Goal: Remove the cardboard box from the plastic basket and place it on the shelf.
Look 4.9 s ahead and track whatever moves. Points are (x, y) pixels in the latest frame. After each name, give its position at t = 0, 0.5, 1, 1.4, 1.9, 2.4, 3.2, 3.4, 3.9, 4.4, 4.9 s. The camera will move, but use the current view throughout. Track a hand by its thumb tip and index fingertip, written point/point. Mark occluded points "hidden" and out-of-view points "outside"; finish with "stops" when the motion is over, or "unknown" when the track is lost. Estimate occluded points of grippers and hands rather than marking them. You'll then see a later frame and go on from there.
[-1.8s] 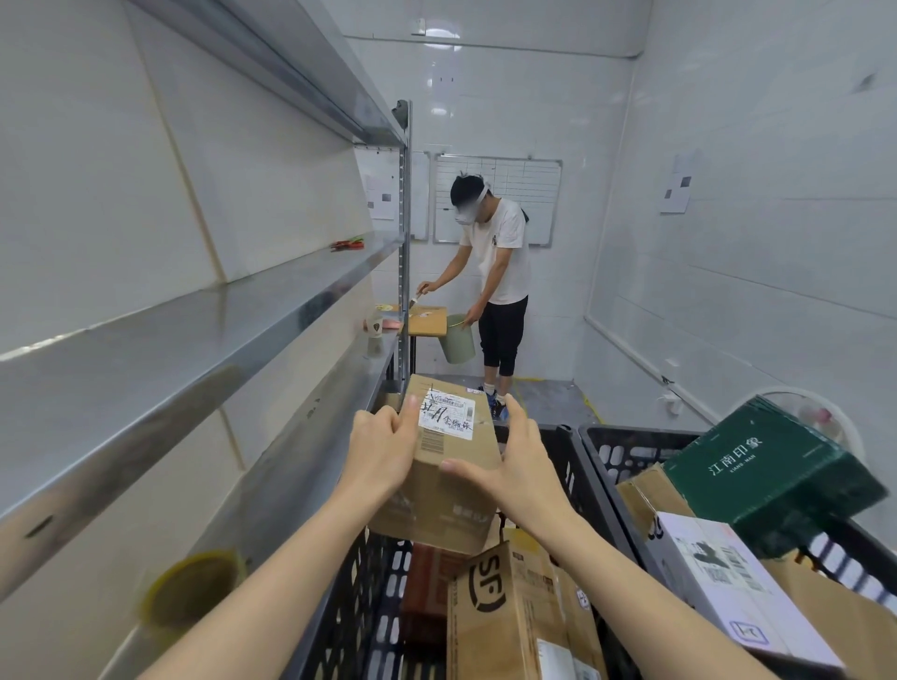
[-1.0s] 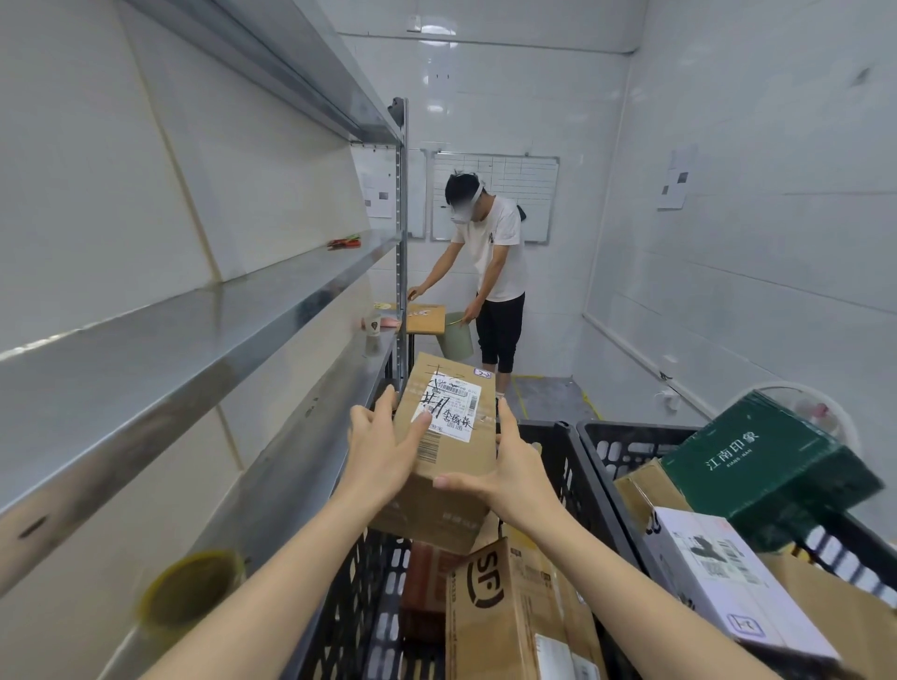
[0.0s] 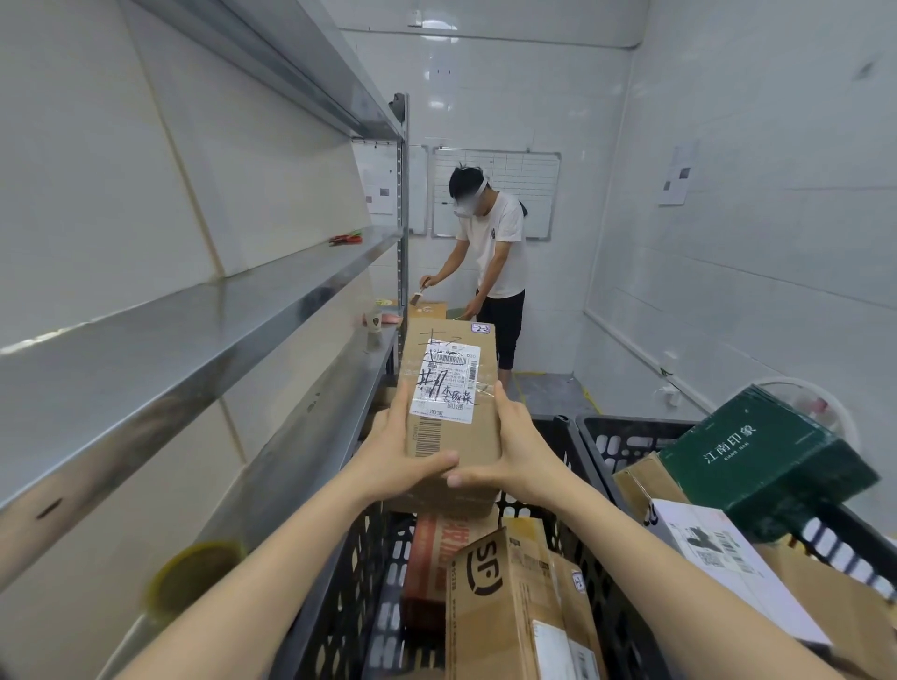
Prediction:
tall cardboard box with scribbled label: (447, 407) (449, 396) (445, 398) (446, 392) (462, 404) (465, 533) hidden hidden hidden hidden hidden
left hand: (467, 457)/(420, 372) (470, 473)/(407, 366) (452, 501)/(405, 363) (458, 504)/(394, 351) (485, 538)/(391, 355) outside/(301, 486) unknown
right hand: (435, 479)/(472, 378) (449, 469)/(489, 366) (440, 495)/(490, 372) (447, 495)/(500, 363) (482, 526)/(518, 353) outside/(532, 405) unknown

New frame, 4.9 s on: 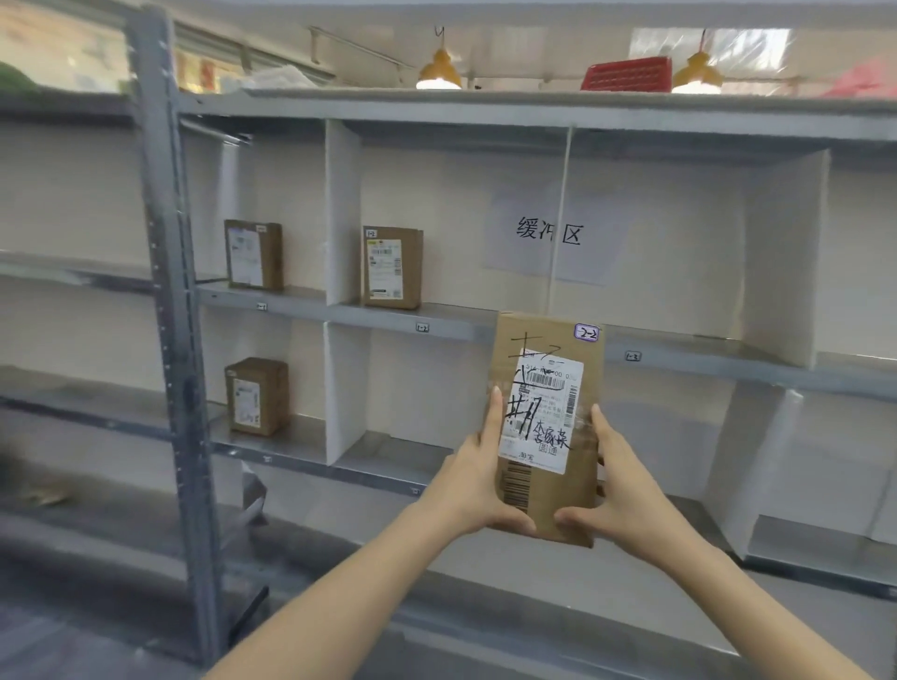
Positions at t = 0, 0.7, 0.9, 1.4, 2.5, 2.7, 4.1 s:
tall cardboard box with scribbled label: (544, 428) (403, 420) (381, 419) (368, 408) (393, 389) (394, 389) (387, 400)
left hand: (542, 527)/(493, 382) (401, 499)/(364, 390) (379, 486)/(349, 390) (358, 468)/(345, 385) (380, 441)/(370, 380) (380, 439)/(370, 380) (368, 450)/(370, 398)
right hand: (550, 515)/(596, 400) (406, 487)/(446, 397) (385, 478)/(423, 400) (367, 459)/(405, 395) (398, 430)/(424, 382) (396, 431)/(423, 383) (394, 445)/(415, 400)

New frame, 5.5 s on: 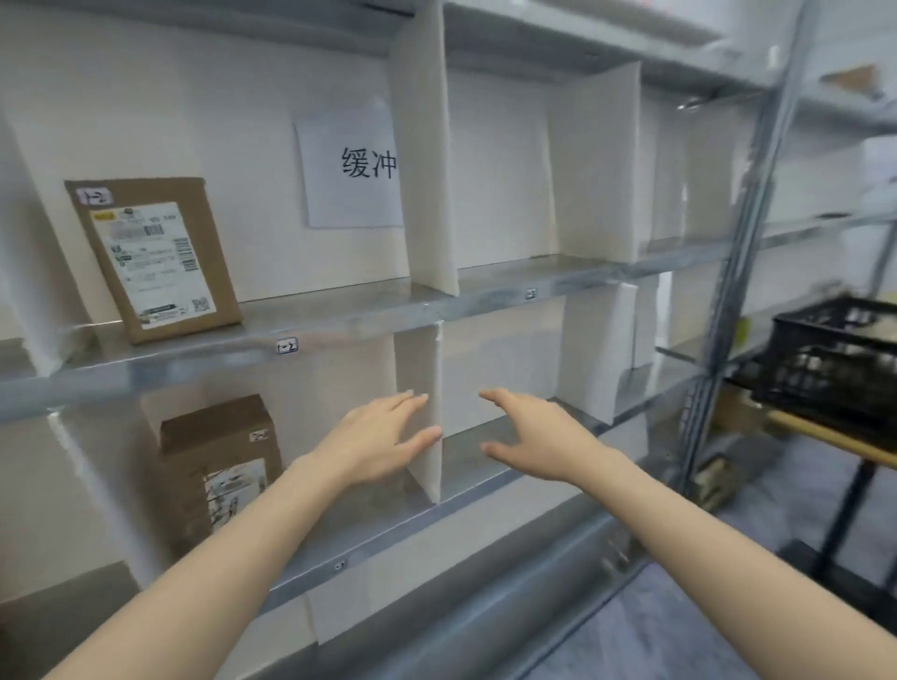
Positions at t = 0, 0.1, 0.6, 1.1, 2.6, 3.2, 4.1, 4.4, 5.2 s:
taped SF cardboard box: hidden (896, 333) (896, 333) (896, 333) (896, 333) (892, 330) (884, 322) (884, 315) (876, 298)
left hand: (440, 426)/(427, 388) (503, 414)/(487, 383) (783, 358)/(752, 339) (870, 327)/(847, 312) outside (878, 343)/(883, 316) (885, 337)/(872, 314) (884, 332)/(871, 305) (874, 318)/(857, 284)
right hand: (479, 441)/(478, 383) (539, 426)/(539, 370) (843, 386)/(841, 331) outside outside outside outside outside outside

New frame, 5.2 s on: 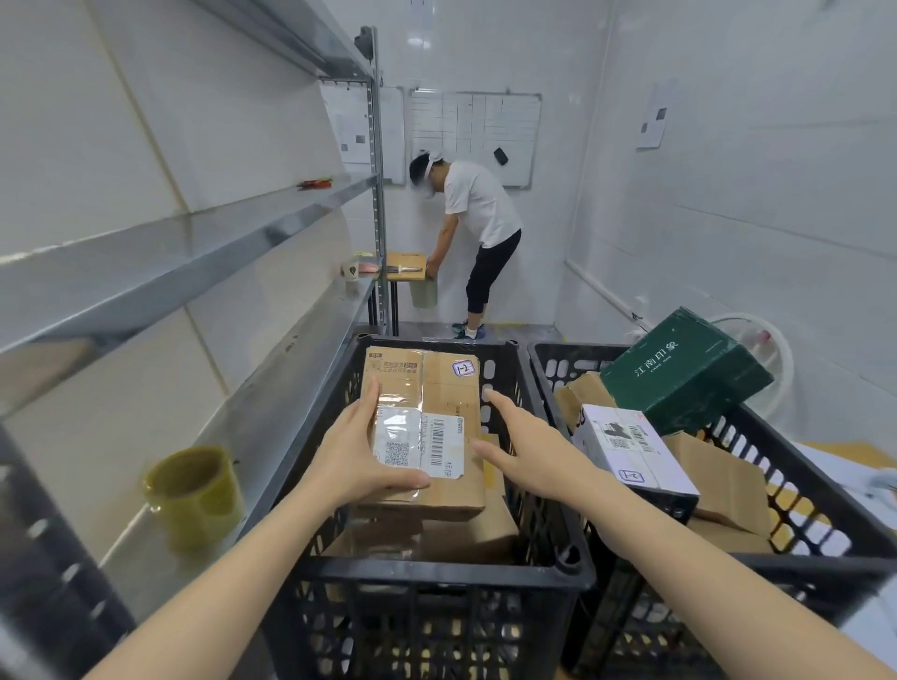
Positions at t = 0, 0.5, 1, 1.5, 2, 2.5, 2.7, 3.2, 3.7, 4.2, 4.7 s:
taped SF cardboard box: (423, 430) (420, 379) (478, 366) (475, 458) hidden hidden hidden hidden hidden hidden hidden
left hand: (434, 478)/(377, 373) (431, 436)/(361, 318) (480, 432)/(368, 294) (473, 534)/(281, 360) unknown
right hand: (469, 441)/(481, 378) (466, 392)/(473, 325) (527, 378)/(516, 298) (538, 440)/(503, 328) outside unknown

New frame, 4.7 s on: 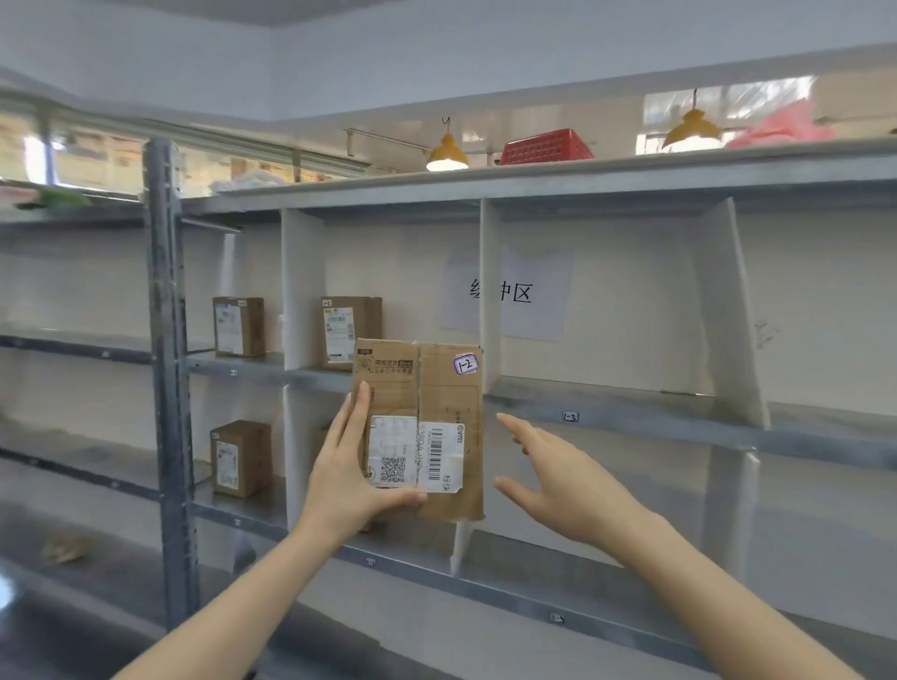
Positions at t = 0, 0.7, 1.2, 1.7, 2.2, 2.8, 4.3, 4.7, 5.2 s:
taped SF cardboard box: (419, 429) (401, 338) (411, 326) (425, 322) (432, 326) (427, 332) hidden hidden hidden
left hand: (431, 494)/(363, 375) (411, 379)/(361, 306) (419, 363)/(378, 300) (426, 356)/(395, 297) (429, 360)/(406, 302) (431, 369)/(405, 309) (740, 474)/(763, 431) outside outside
right hand: (490, 471)/(495, 401) (436, 364)/(440, 318) (430, 352)/(435, 307) (434, 350)/(445, 310) (443, 356)/(450, 314) (445, 359)/(446, 318) (784, 499)/(820, 438) outside outside

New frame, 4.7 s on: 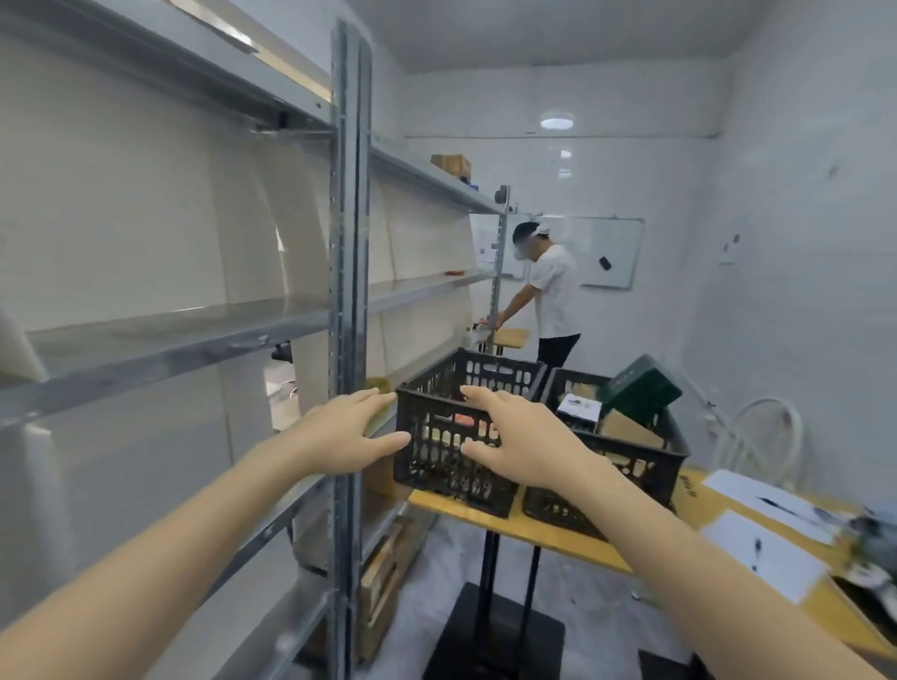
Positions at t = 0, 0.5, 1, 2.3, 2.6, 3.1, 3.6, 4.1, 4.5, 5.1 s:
red-printed cardboard box: (464, 419) (464, 419) (464, 419) (464, 419) (475, 412) (477, 417) (478, 414) (481, 388) (482, 385) (479, 381)
left hand: (413, 432)/(397, 386) (456, 373)/(447, 346) (466, 359)/(461, 342) (475, 390)/(473, 379) (475, 405)/(472, 393) (474, 417)/(468, 405) (480, 411)/(470, 398) (482, 388)/(468, 374) (482, 384)/(475, 378) (478, 370)/(464, 365)
right hand: (457, 441)/(457, 377) (497, 381)/(503, 345) (500, 358)/(504, 335) (483, 395)/(490, 382) (483, 410)/(489, 398) (481, 423)/(490, 410) (478, 417)/(490, 404) (482, 391)/(498, 372) (482, 388)/(507, 366) (479, 381)/(504, 356)

